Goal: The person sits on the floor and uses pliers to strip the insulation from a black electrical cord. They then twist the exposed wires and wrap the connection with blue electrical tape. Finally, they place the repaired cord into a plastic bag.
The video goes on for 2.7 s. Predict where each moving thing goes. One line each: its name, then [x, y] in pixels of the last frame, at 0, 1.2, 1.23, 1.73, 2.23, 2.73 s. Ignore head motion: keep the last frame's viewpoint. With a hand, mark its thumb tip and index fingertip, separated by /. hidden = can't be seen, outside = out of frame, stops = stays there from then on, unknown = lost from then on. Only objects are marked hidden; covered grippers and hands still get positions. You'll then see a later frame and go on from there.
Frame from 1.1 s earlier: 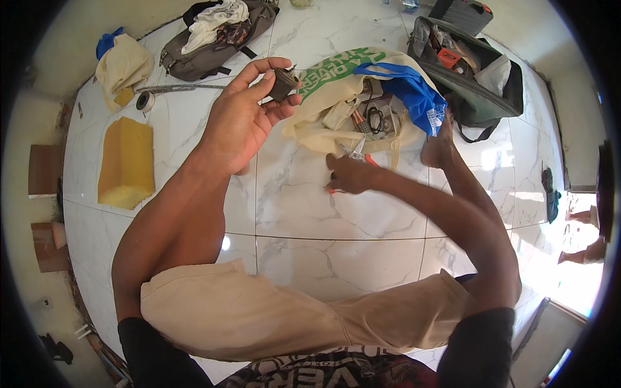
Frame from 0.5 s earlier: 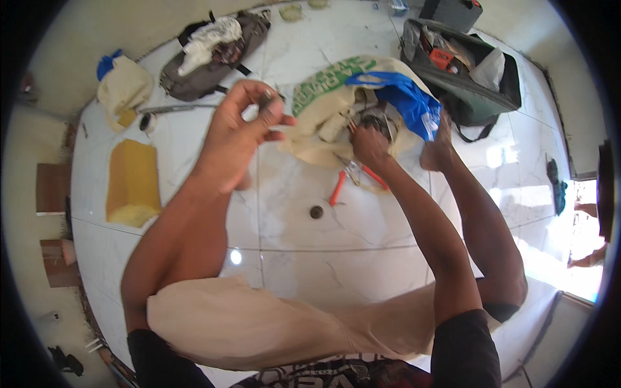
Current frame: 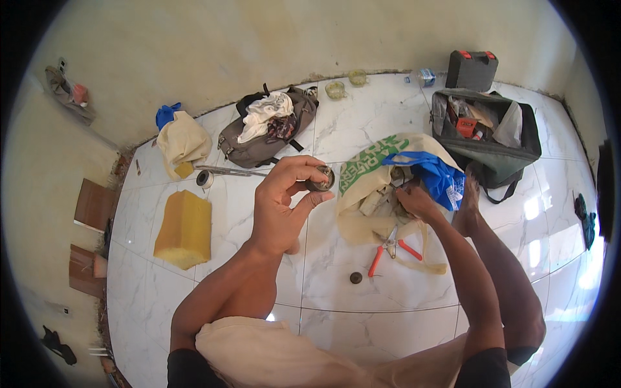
black lamp socket: [320, 178] [289, 162] [289, 163] [281, 166] [272, 174] [276, 177]
screwdriver with red handle: hidden [385, 204] [384, 204] [385, 207] [361, 222] [358, 234]
left hand: [326, 196]/[326, 178] [307, 176]/[291, 143] [305, 178]/[291, 147] [258, 155]/[270, 140] [255, 158]/[263, 146] [264, 169]/[272, 150]
right hand: [397, 193]/[403, 198] [394, 228]/[388, 199] [392, 231]/[387, 202] [393, 229]/[387, 200] [379, 246]/[366, 217] [374, 251]/[357, 225]

